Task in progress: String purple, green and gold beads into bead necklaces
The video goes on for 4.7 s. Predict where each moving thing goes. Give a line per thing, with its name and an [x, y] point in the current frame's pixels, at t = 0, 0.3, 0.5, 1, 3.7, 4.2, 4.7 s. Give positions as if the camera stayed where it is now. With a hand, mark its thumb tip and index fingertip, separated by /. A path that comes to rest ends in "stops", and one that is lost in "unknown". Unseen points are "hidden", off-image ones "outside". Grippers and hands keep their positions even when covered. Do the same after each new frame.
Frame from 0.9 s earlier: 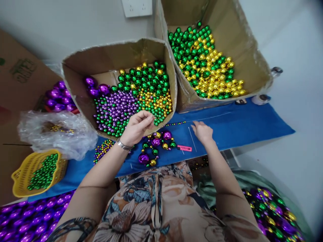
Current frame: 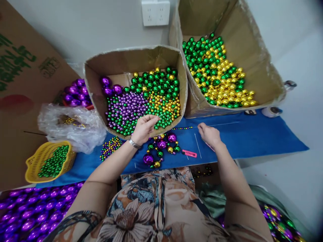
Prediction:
purple, green and gold bead necklace on string: [161, 147] [162, 147] [162, 146] [161, 147] [128, 186] [154, 173] [149, 158]
left hand: [160, 118]/[159, 120] [162, 119]/[162, 121] [162, 120]/[161, 121] [171, 123]/[170, 125] [192, 125]/[181, 133] [182, 143]/[178, 147] [158, 128]/[156, 132]
right hand: [199, 127]/[199, 127] [200, 127]/[198, 125] [198, 127]/[196, 126] [181, 132]/[172, 128] unknown

